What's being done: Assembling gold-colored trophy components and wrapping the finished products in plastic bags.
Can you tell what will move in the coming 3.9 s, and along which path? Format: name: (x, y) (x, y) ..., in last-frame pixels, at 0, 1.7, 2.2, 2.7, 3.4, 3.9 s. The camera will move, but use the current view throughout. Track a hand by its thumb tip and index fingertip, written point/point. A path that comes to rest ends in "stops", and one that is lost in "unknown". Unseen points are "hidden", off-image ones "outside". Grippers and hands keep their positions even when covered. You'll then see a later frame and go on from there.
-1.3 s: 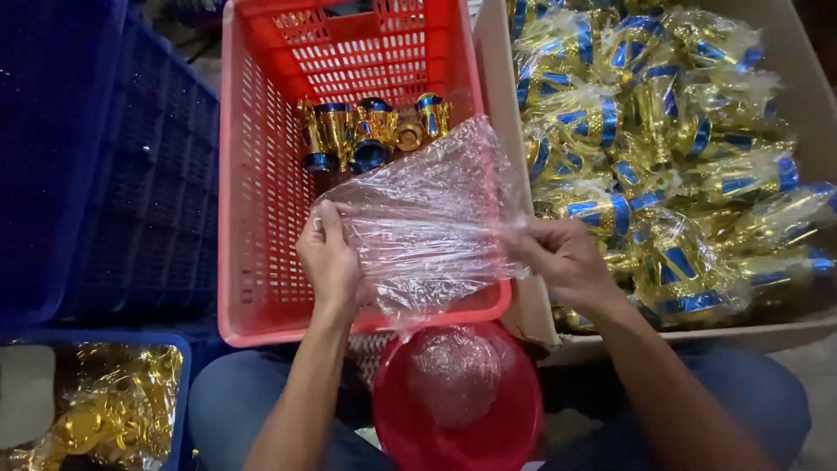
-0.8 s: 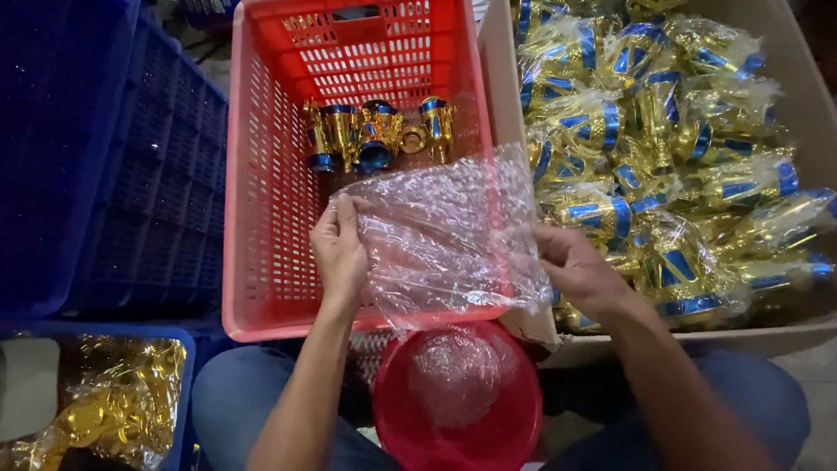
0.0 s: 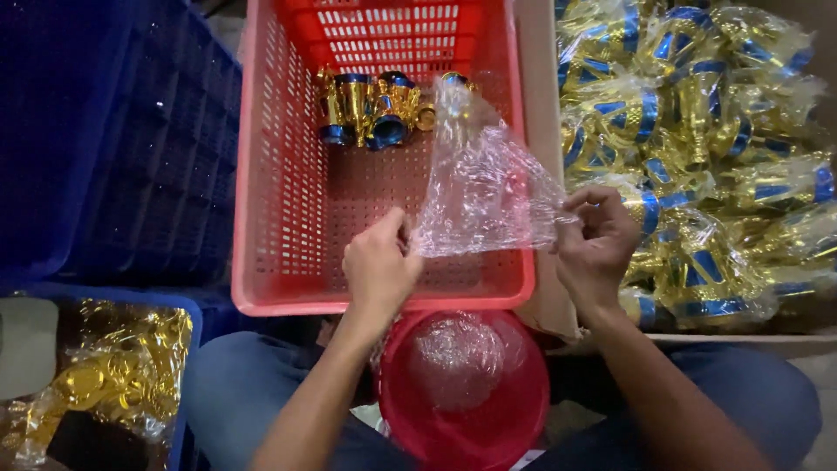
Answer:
clear plastic bag: (481, 190) (380, 186) stops
gold and blue trophy cup: (452, 98) (457, 124) (457, 124) (464, 112) (442, 210) (467, 270)
round gold trophy lid: hidden hidden hidden hidden (412, 120) (465, 224)
right hand: (561, 218)/(565, 206) (449, 99)/(456, 95) (445, 93)/(451, 87) (455, 100)/(463, 88) (447, 209)/(460, 139) (479, 294)/(514, 241)

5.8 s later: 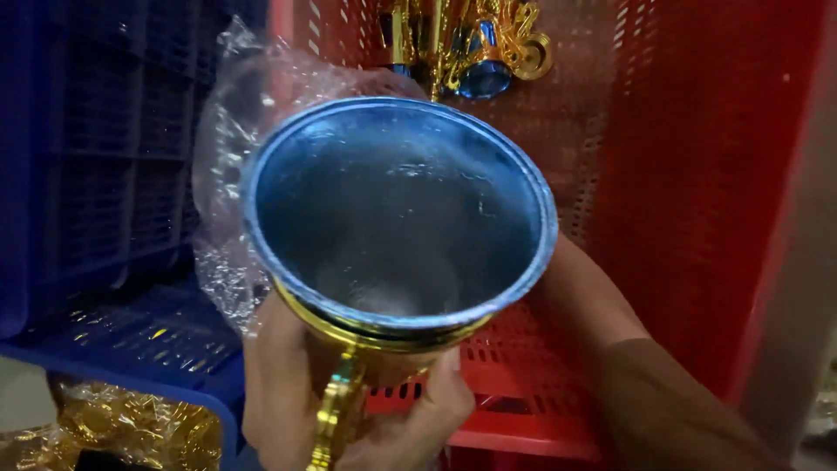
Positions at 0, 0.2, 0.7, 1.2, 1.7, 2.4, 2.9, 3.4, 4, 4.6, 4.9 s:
clear plastic bag: (255, 157) (260, 164) (313, 156) hidden hidden hidden hidden outside outside outside outside
gold and blue trophy cup: (392, 262) (398, 262) (481, 341) outside outside outside outside outside outside (635, 432) (630, 357)
round gold trophy lid: hidden hidden hidden outside outside outside outside hidden outside (634, 419) (620, 335)
left hand: (431, 338)/(322, 275) (433, 341)/(314, 264) (485, 400)/(381, 340) outside outside outside outside (622, 411)/(611, 429) (642, 443)/(608, 385) outside outside
right hand: (478, 212)/(465, 183) (462, 197)/(452, 171) (503, 134)/(487, 106) outside outside outside outside unknown

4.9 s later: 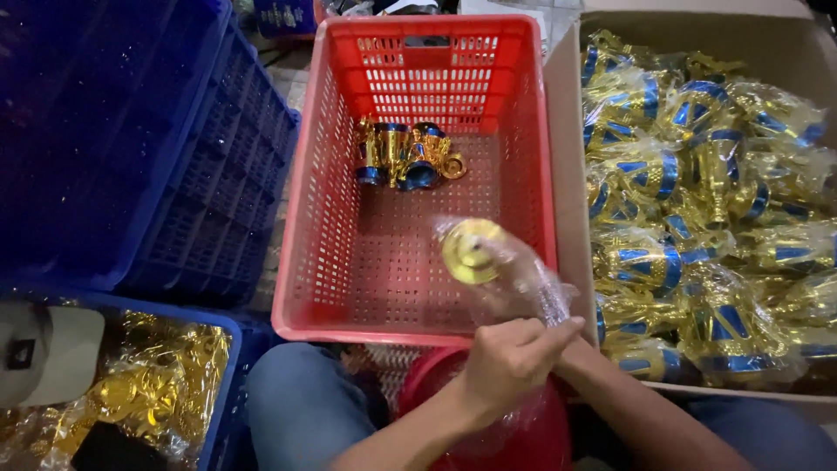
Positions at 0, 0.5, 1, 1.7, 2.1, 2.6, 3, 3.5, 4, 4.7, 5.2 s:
clear plastic bag: (507, 272) (534, 243) (526, 249) (486, 254) (472, 266) (498, 262) (530, 289) (563, 330) (497, 383) (489, 356) (494, 373)
gold and blue trophy cup: (481, 264) (512, 237) (488, 245) (455, 251) (451, 267) (484, 271) (526, 288) (562, 323) (497, 366) (488, 344) (491, 344)
round gold trophy lid: (472, 250) (524, 219) (485, 226) (450, 237) (446, 224) (474, 225) (522, 233) (542, 259) (491, 294) (495, 278) (500, 276)
left hand: (560, 329)/(579, 316) (564, 343)/(516, 300) (525, 297)/(523, 303) (477, 262)/(482, 268) (429, 243)/(440, 260) (460, 250)/(425, 255) (416, 267)/(420, 262) (456, 313)/(434, 315) (525, 335)/(501, 295) (499, 298)/(509, 301) (483, 295)/(505, 259)
right hand: (481, 279)/(476, 246) (483, 249)/(523, 230) (485, 287)/(485, 253) (472, 271)/(471, 248) (497, 244)/(535, 201) (560, 222)/(574, 243) (614, 258)/(625, 279) (655, 225)/(645, 264) (519, 298)/(523, 327) (511, 313)/(528, 329) (498, 311)/(476, 312)

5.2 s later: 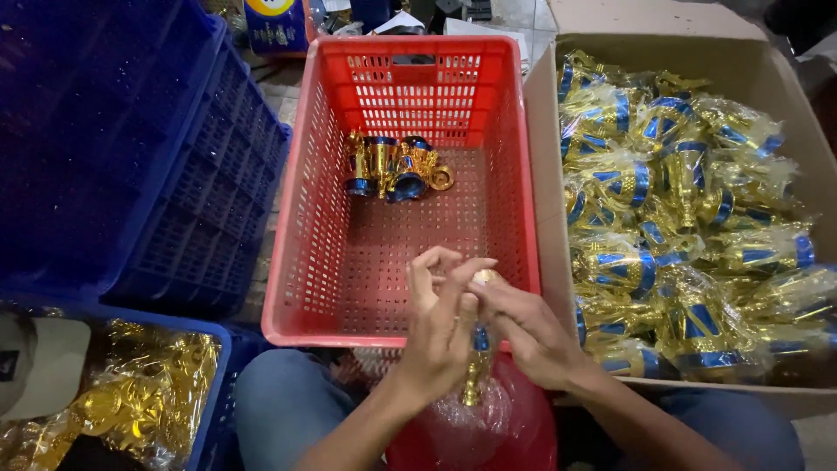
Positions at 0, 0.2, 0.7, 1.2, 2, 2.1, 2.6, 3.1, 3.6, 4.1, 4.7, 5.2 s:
clear plastic bag: (477, 360) (468, 378) (470, 385) (469, 364) (487, 327) (490, 332) (477, 339) (475, 338) (473, 312) (480, 320) (482, 318) (486, 328)
gold and blue trophy cup: (477, 343) (464, 352) (470, 378) (469, 364) (487, 330) (490, 332) (477, 339) (475, 340) (473, 312) (481, 322) (483, 318) (486, 328)
round gold trophy lid: (485, 277) (466, 290) (468, 294) (471, 298) (496, 265) (501, 266) (490, 278) (481, 267) (473, 255) (481, 260) (479, 260) (474, 265)
left hand: (469, 294)/(489, 261) (492, 308)/(518, 275) (465, 309)/(489, 296) (456, 318)/(467, 319) (477, 291)/(479, 313) (475, 291)/(475, 316) (478, 302)/(479, 304) (472, 291)/(478, 299) (459, 274)/(456, 287) (451, 253)/(445, 273) (491, 308)/(491, 305) (485, 296)/(494, 290)
right hand: (485, 312)/(463, 313) (466, 352)/(453, 356) (465, 336)/(467, 353) (471, 323)/(470, 342) (486, 298)/(470, 274) (481, 299)/(468, 288) (486, 309)/(484, 323) (481, 317)/(470, 298) (499, 283)/(499, 291) (497, 278)/(494, 300) (476, 312)/(477, 303) (485, 305)/(482, 306)

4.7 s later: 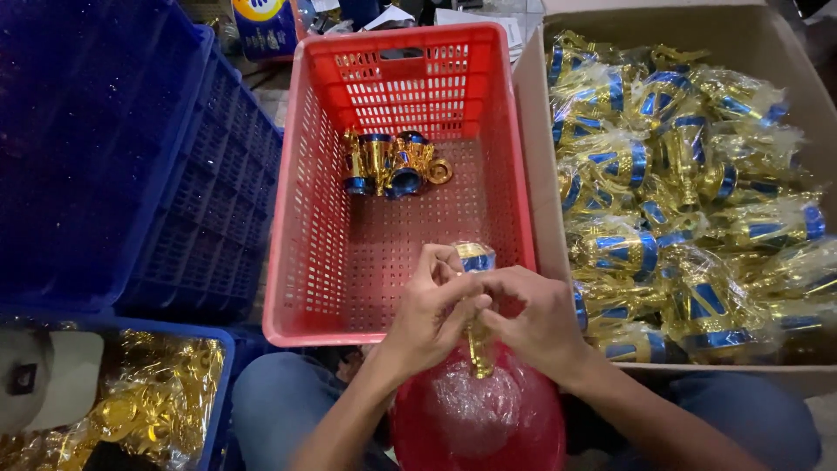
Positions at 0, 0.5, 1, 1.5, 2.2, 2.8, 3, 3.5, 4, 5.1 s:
clear plastic bag: (476, 307) (480, 317) (481, 317) (494, 320) (488, 307) (496, 306) (497, 307) (495, 309) (484, 293) (504, 278)
gold and blue trophy cup: (477, 307) (480, 317) (481, 317) (494, 320) (491, 309) (498, 307) (498, 309) (497, 311) (484, 293) (507, 279)
round gold trophy lid: (471, 250) (465, 255) (461, 258) (471, 262) (457, 255) (468, 254) (479, 250) (476, 253) (465, 239) (549, 233)
left hand: (484, 297)/(485, 294) (477, 285)/(487, 279) (476, 286)/(472, 284) (483, 295)/(484, 291) (474, 281)/(474, 282) (480, 282)/(477, 286) (485, 280)/(482, 281) (479, 278)/(477, 283) (464, 260)/(463, 268) (503, 319)/(490, 271)
right hand: (471, 302)/(471, 293) (479, 294)/(475, 296) (483, 293)/(476, 296) (485, 284)/(485, 291) (484, 286)/(472, 278) (490, 289)/(489, 288) (495, 292)/(496, 300) (485, 297)/(484, 291) (493, 286)/(520, 301) (517, 292)/(539, 226)

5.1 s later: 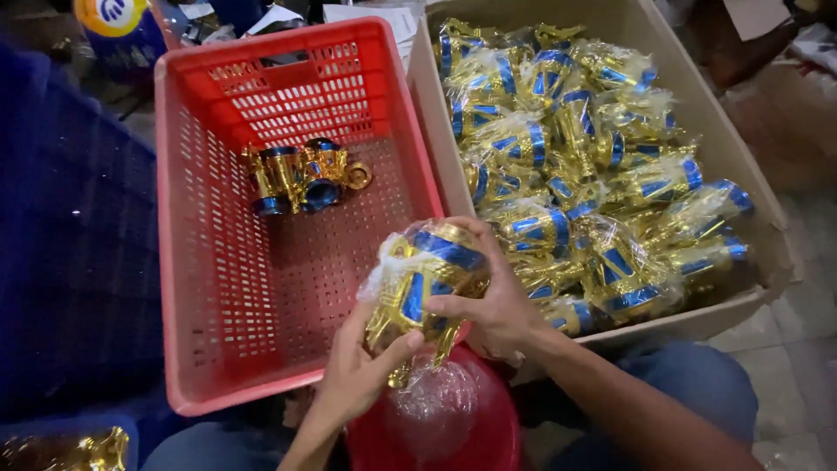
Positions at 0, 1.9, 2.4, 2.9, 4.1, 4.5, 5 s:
clear plastic bag: (418, 290) (573, 9) hidden hidden (566, 34) stops
gold and blue trophy cup: (421, 290) (573, 12) hidden hidden (567, 34) stops
round gold trophy lid: (454, 235) hidden hidden hidden hidden hidden (609, 22)
clear plastic bag: hidden hidden (417, 397) (438, 400) (402, 318) (398, 279) (407, 280)
left hand: (421, 335)/(407, 283) (350, 321)/(360, 296) (262, 323)/(291, 302) (265, 334)/(287, 310) (356, 298)/(384, 315) (341, 291)/(356, 292) (359, 301)/(371, 326)
right hand: (430, 305)/(445, 228) (526, 32)/(531, 22) (435, 446)/(442, 444) (415, 398)/(405, 393) (445, 343)/(431, 298) (499, 252)/(494, 248) (416, 336)/(416, 326)

